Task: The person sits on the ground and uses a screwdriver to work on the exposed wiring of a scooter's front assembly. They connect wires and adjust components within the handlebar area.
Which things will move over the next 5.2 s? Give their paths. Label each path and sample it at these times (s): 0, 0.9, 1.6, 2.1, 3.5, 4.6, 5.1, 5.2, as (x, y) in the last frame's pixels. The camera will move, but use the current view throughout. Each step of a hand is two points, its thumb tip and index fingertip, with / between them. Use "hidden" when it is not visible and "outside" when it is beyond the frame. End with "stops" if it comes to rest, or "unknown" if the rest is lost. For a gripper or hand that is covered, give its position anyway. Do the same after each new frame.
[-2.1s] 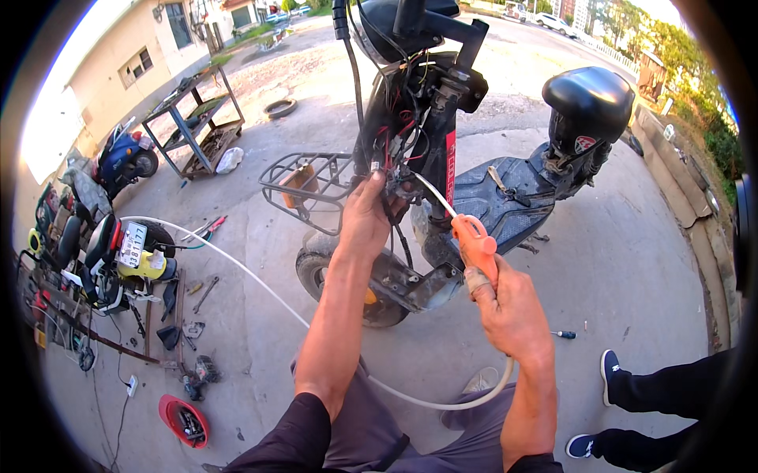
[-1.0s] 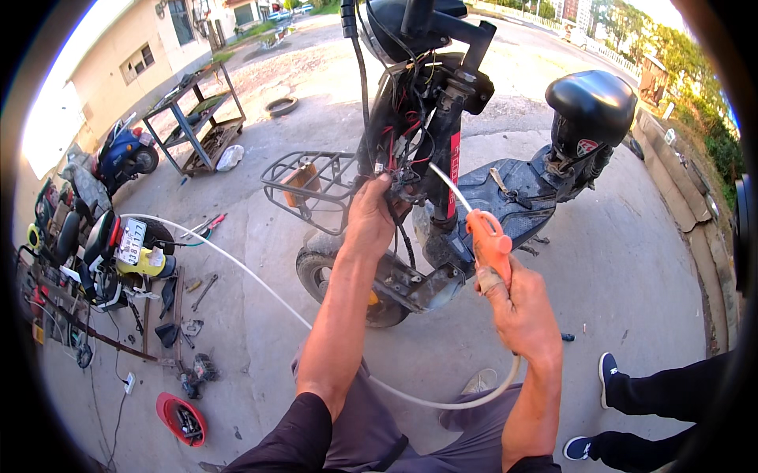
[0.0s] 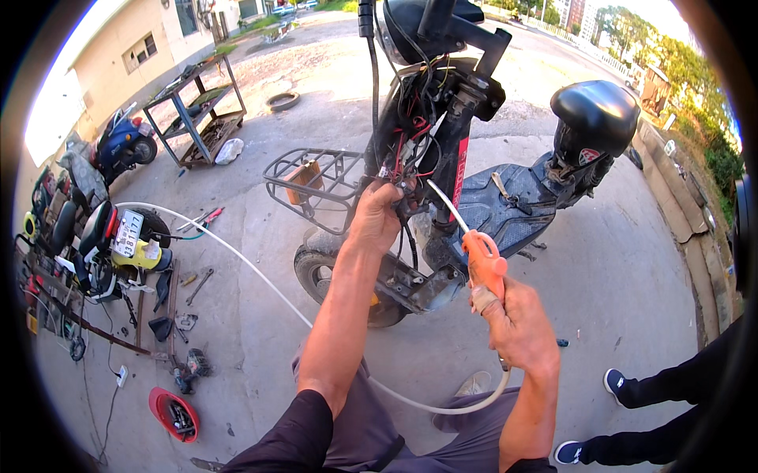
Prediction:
orange air blow gun with hose: (484, 263) (483, 274) (488, 267) (502, 253) (491, 307) (492, 242) stops
left hand: (397, 192)/(405, 171) (399, 192)/(406, 172) (400, 192)/(407, 172) (395, 187)/(405, 172) (320, 441)/(319, 448) (341, 444)/(347, 450) (280, 390)/(279, 380) (327, 385)/(323, 375)
right hand: (476, 291)/(481, 298) (475, 304)/(484, 304) (477, 300)/(485, 301) (480, 279)/(482, 277) (482, 310)/(486, 296) (527, 240)/(533, 234) (469, 365)/(476, 357) (461, 380)/(465, 376)

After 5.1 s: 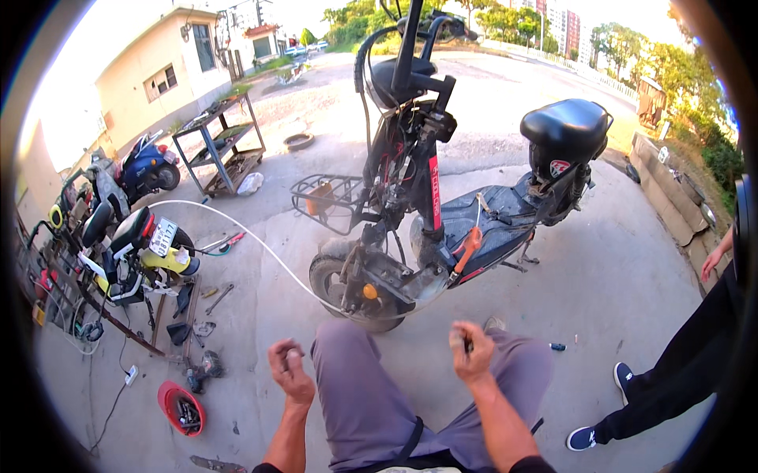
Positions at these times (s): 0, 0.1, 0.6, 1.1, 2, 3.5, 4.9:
black wired socket connector: (395, 200) (395, 200) (395, 200) (395, 200) (390, 200) (406, 198) (413, 201)
left hand: (291, 350)/(291, 343) (330, 338)/(327, 329) (413, 348)/(414, 338) (381, 211)/(376, 210) (379, 199)/(381, 198) (402, 204)/(398, 195) (404, 200)/(408, 190)
right hand: (451, 335)/(456, 327) (449, 357)/(452, 352) (435, 401)/(437, 397) (427, 228)/(426, 218) (404, 206)/(401, 199) (423, 193)/(413, 192) (428, 187)/(421, 187)

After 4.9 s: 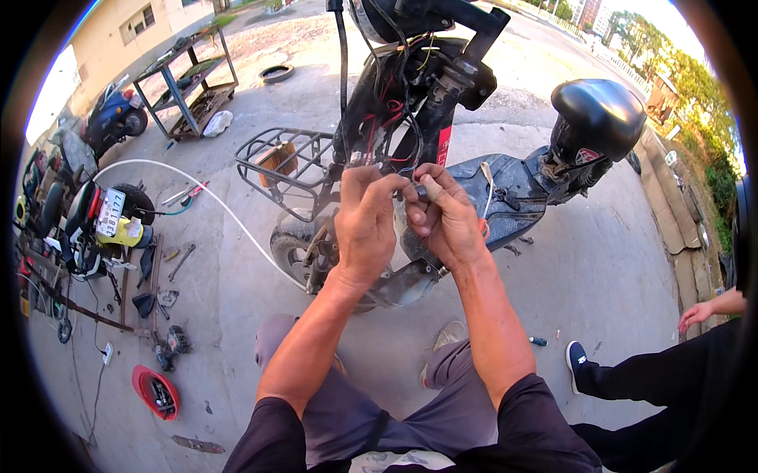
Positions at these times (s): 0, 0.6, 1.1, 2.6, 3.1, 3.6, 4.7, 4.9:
black wired socket connector: (405, 192) (413, 189) (414, 189) (418, 189) (415, 186) (415, 185) (372, 177) (376, 177)
small light bulb: (420, 190) (423, 184) (424, 183) (427, 184) (420, 182) (420, 181) (479, 169) (510, 189)
left hand: (392, 191)/(400, 179) (418, 189)/(415, 175) (413, 194)/(415, 175) (412, 189)/(415, 175) (412, 184)/(415, 175) (415, 187)/(411, 174) (354, 176)/(367, 177) (356, 173)/(369, 175)
right hand: (430, 175)/(420, 172) (433, 180)/(419, 180) (436, 176)/(423, 182) (438, 183)/(420, 179) (430, 182)/(415, 182) (430, 183)/(419, 186) (480, 178)/(470, 179) (519, 180)/(515, 178)

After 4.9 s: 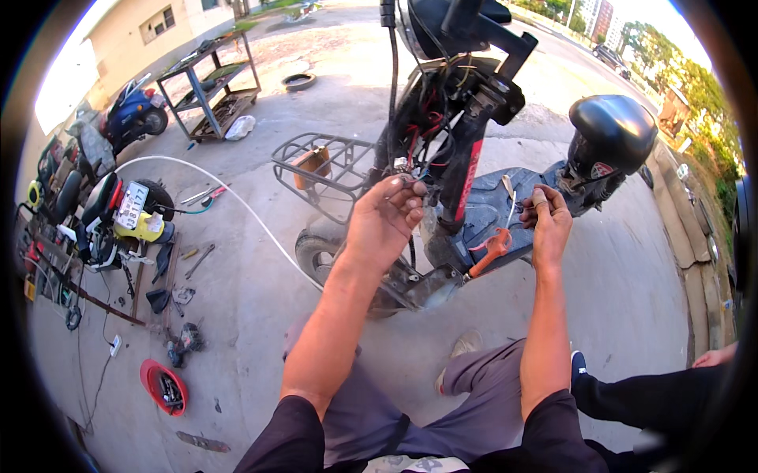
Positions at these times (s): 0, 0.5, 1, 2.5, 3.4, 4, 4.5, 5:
orange air blow gun with hose: (495, 247) (488, 247) (520, 244) (446, 281) (451, 282) (454, 283) stops
black wired socket connector: (412, 183) (406, 179) (408, 186) (390, 179) stops
left hand: (393, 179)/(404, 181) (387, 182)/(394, 176) (389, 182)/(401, 184) (378, 180)/(384, 175) (379, 181)/(383, 176) (378, 181)/(382, 177) stops
right hand: (538, 190)/(534, 188) (477, 253)/(494, 255) (507, 243)/(508, 244) (434, 305)/(439, 264) (442, 306)/(443, 285) (446, 307)/(446, 283) (444, 310)/(446, 287) (447, 310)/(449, 276)

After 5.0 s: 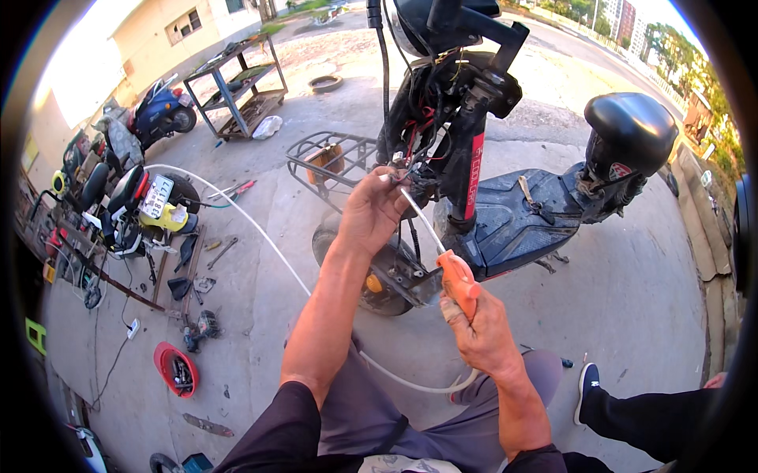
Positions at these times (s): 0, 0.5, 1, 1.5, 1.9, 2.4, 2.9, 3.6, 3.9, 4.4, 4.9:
orange air blow gun with hose: (458, 281) (479, 289) (473, 297) (471, 298) (475, 294) (473, 295) (474, 295) (456, 283) (455, 283) (492, 273) (500, 273)
black wired socket connector: (396, 177) (413, 178) (417, 185) (416, 185) (422, 180) (424, 179) (423, 178) (405, 174) (401, 171) (413, 183) (413, 187)
left hand: (379, 178)/(389, 171) (402, 179)/(398, 169) (412, 187)/(413, 176) (407, 183)/(407, 170) (415, 183)/(414, 167) (422, 187)/(418, 168) (415, 183)/(412, 165) (389, 172)/(398, 163) (385, 172)/(392, 162) (381, 172)/(386, 171) (417, 192)/(404, 174)
right hand: (442, 304)/(446, 270) (457, 309)/(462, 286) (451, 317)/(458, 303) (452, 317)/(456, 306) (455, 315)/(459, 296) (452, 319)/(455, 298) (454, 313)/(459, 291) (439, 302)/(442, 291) (438, 300)/(442, 288) (470, 285)/(472, 267) (477, 281)/(492, 253)

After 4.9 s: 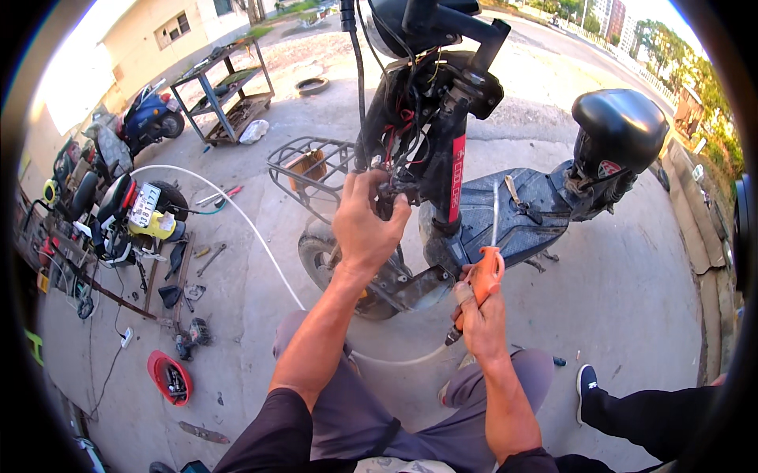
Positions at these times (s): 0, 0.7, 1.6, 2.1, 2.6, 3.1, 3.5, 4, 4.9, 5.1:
orange air blow gun with hose: (484, 277) (482, 271) (445, 222) (445, 221) (449, 223) (455, 218) (466, 246) (456, 270) (430, 267) (430, 267)
left hand: (397, 197)/(383, 179) (397, 190)/(372, 183) (381, 206)/(374, 183) (406, 186)/(390, 174) (397, 192)/(392, 179) (399, 194)/(395, 182) (403, 195)/(399, 181) (405, 194)/(395, 174) (397, 206)/(397, 186) (399, 205)/(398, 185)
right hand: (461, 286)/(476, 256) (458, 264)/(464, 264) (415, 223)/(427, 216) (416, 223)/(427, 214) (419, 223)/(429, 214) (427, 212)/(435, 207) (452, 243)/(456, 242) (459, 267)/(462, 277) (409, 197)/(404, 184) (419, 189)/(415, 182)

